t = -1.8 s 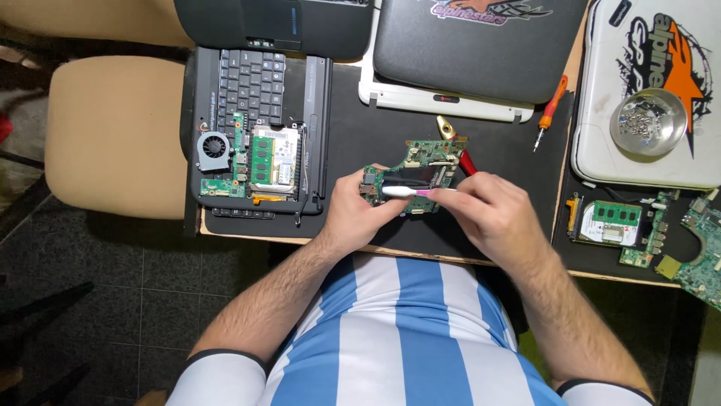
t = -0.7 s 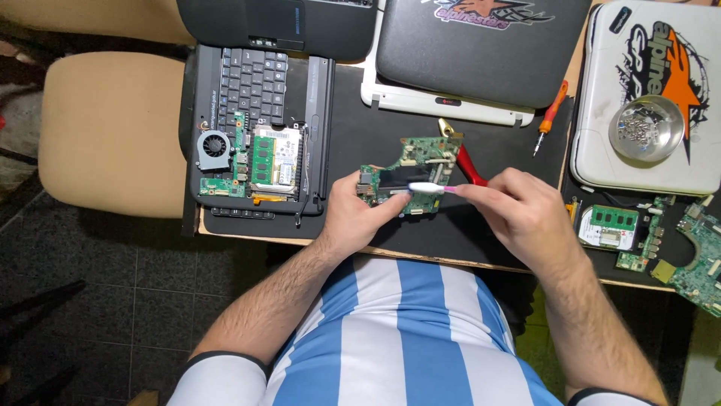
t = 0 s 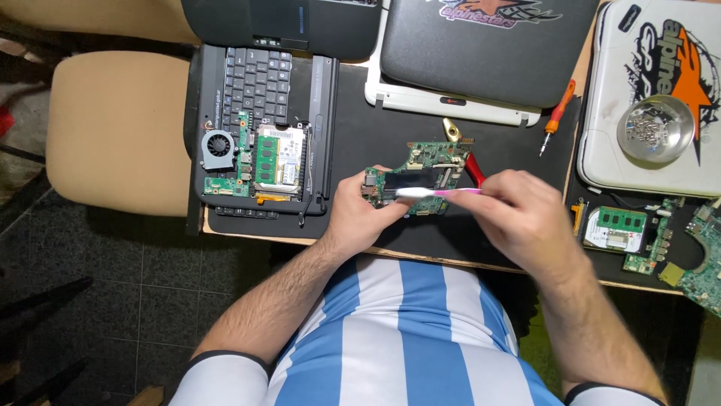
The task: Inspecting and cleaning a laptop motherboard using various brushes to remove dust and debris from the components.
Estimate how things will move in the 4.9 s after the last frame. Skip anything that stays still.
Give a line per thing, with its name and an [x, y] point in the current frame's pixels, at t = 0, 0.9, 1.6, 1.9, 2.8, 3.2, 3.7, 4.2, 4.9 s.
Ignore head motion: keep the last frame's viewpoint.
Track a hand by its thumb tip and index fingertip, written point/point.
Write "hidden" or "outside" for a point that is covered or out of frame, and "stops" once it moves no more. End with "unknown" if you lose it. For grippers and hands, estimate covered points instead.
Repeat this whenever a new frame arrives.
green laptop motherboard: [419, 177] [413, 174] [419, 176] [421, 179] [416, 181] [405, 179] [401, 179] [408, 182] [418, 183]
pink and white toothbrush: [457, 193] [474, 188] [465, 191] [451, 197] [463, 195] [476, 188] [490, 153] [487, 161] [487, 161]
red-handled paintbrush: [474, 169] [474, 169] [474, 169] [474, 169] [474, 169] [474, 169] [474, 169] [557, 182] [473, 203]
right hand: [470, 192]/[449, 193] [483, 192]/[458, 186] [470, 195]/[450, 197] [456, 199]/[433, 199] [465, 199]/[446, 201] [489, 200]/[468, 181] [468, 181]/[474, 155] [546, 173]/[542, 171] [475, 213]/[460, 201]

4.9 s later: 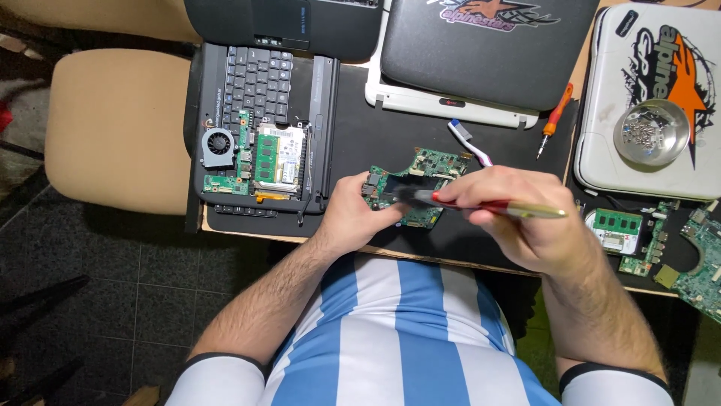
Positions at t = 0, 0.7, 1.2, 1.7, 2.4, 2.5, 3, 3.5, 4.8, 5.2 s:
green laptop motherboard: [418, 184] [417, 186] [416, 185] [415, 183] [416, 187] [417, 187] [417, 185] [415, 184] [430, 216] [436, 208]
red-handled paintbrush: [473, 203] [456, 200] [465, 208] [445, 201] [447, 199] [463, 205] [470, 213] [457, 210] [469, 190] [469, 190]
left hand: [411, 206]/[396, 195] [404, 206]/[399, 190] [404, 206]/[399, 191] [402, 209]/[396, 191] [403, 206]/[400, 193] [404, 206]/[398, 192] [407, 208]/[399, 192] [398, 208]/[396, 192] [418, 235]/[420, 215] [409, 235]/[402, 205]
right hand: [474, 213]/[460, 202] [451, 199]/[449, 197] [458, 216]/[450, 210] [437, 210]/[429, 204] [444, 199]/[442, 199] [456, 213]/[453, 208] [464, 225]/[451, 214] [448, 224]/[434, 210] [466, 197]/[472, 171] [482, 216]/[506, 204]

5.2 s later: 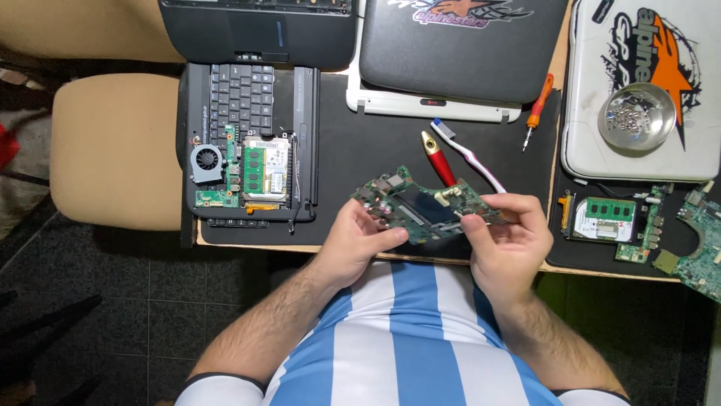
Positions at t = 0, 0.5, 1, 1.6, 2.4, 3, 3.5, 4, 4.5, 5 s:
green laptop motherboard: [424, 208] [412, 200] [417, 181] [377, 176] [401, 185] [399, 185] [402, 187] [403, 185] [387, 183] [394, 182]
pink and white toothbrush: [472, 160] [472, 160] [472, 160] [473, 162] [442, 208] [443, 208] [434, 211] [432, 211] [439, 209] [432, 210]
left hand: [399, 237]/[391, 207] [400, 208]/[397, 181] [413, 217]/[418, 208] [396, 214]/[395, 200] [402, 220]/[401, 205] [400, 221]/[397, 200] [402, 224]/[400, 200] [403, 224]/[399, 200] [391, 223]/[387, 202] [397, 221]/[393, 199]
right hand: [468, 213]/[492, 199] [422, 219]/[425, 206] [448, 196]/[450, 188] [475, 171]/[472, 149] [450, 218]/[447, 204] [450, 208]/[448, 209] [442, 212]/[443, 218] [435, 212]/[442, 221] [448, 209]/[451, 218] [438, 210]/[443, 219]

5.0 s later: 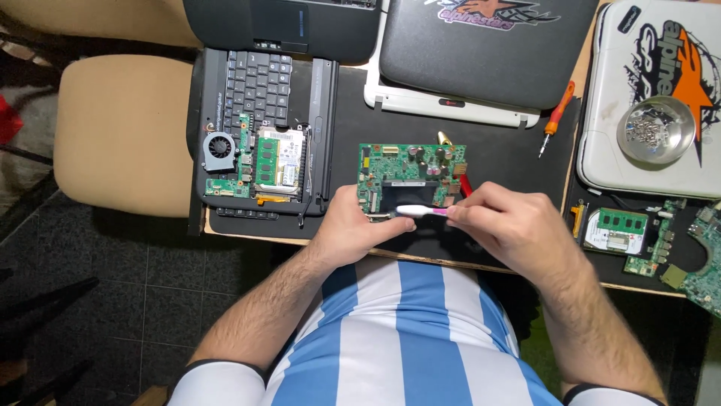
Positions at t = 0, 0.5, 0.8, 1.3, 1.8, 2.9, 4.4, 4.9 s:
green laptop motherboard: [410, 180] [407, 178] [407, 179] [397, 177] [381, 158] [406, 174] [412, 179] [404, 174]
pink and white toothbrush: [448, 211] [440, 210] [438, 210] [441, 209] [457, 199] [508, 166] stops
red-handled paintbrush: [465, 185] [465, 185] [465, 185] [465, 185] [465, 185] [512, 200] [523, 190] [543, 202]
left hand: [411, 221]/[408, 198] [410, 222]/[406, 199] [411, 220]/[406, 201] [403, 218]/[397, 199] [398, 196]/[389, 183] [410, 217]/[405, 197] [407, 223]/[399, 194] [397, 215]/[366, 147]
right hand: [454, 212]/[458, 221] [445, 209]/[452, 218] [442, 210]/[454, 222] [444, 210]/[453, 219] [458, 202]/[465, 211] [505, 207]/[513, 188] [516, 194]/[518, 178] [547, 200]/[547, 184]

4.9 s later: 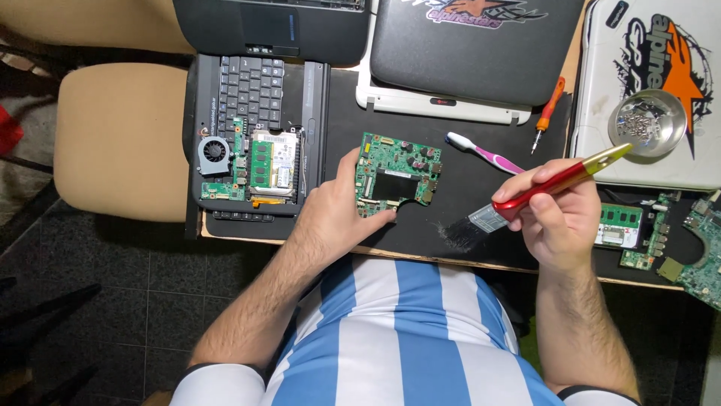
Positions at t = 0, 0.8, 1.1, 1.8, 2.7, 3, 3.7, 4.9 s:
red-handled paintbrush: [532, 197] [520, 202] [523, 202] [527, 204] [502, 226] [509, 213] [573, 201] [474, 200]
left hand: [392, 214]/[360, 148] [417, 230]/[416, 225] [407, 227]/[407, 227] [307, 227]/[307, 223] [399, 245]/[394, 248] [295, 260]/[280, 258] [344, 273]/[316, 274] [383, 201]/[361, 145]
right hand: [538, 195]/[539, 180] [530, 203]/[531, 188] [533, 203]/[533, 188] [533, 206]/[534, 192] [494, 233]/[500, 228] [510, 221]/[515, 206] [582, 195]/[594, 182] [470, 181]/[453, 183]

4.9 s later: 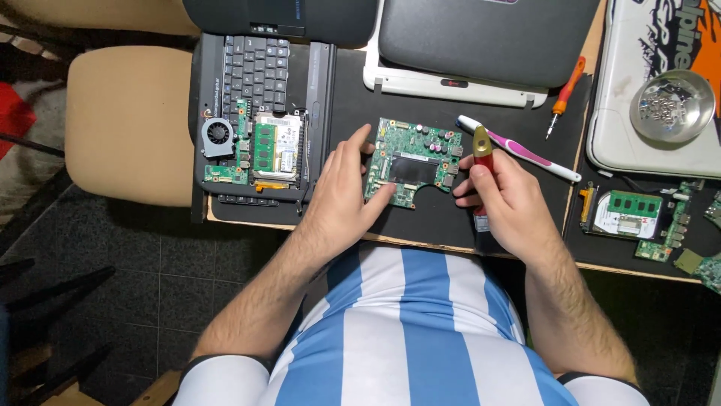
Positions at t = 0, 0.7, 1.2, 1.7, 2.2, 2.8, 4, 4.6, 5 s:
green laptop motherboard: [413, 162] [415, 169] [421, 179] [427, 178] [395, 176] [428, 198] [417, 203] [413, 217] [416, 218]
pink and white toothbrush: [518, 149] [518, 149] [518, 149] [518, 149] [518, 149] [518, 149] [508, 139] [484, 211] [485, 207]
red-handled paintbrush: [483, 186] [513, 190] [487, 189] [478, 191] [534, 188] [482, 183] stops
left hand: [389, 187]/[367, 127] [417, 211]/[398, 158] [427, 222]/[404, 163] [429, 227]/[408, 161] [398, 218]/[378, 160] [409, 217]/[414, 170] [443, 244]/[435, 154] [426, 265]/[441, 169] [437, 253]/[446, 174]
right hand: [480, 166]/[463, 169] [509, 173]/[505, 172] [476, 183]/[485, 174] [465, 194]/[446, 190] [537, 216]/[550, 209] [495, 209]/[495, 160] [507, 151]/[505, 128] [495, 218]/[485, 202] [490, 211]/[478, 202]

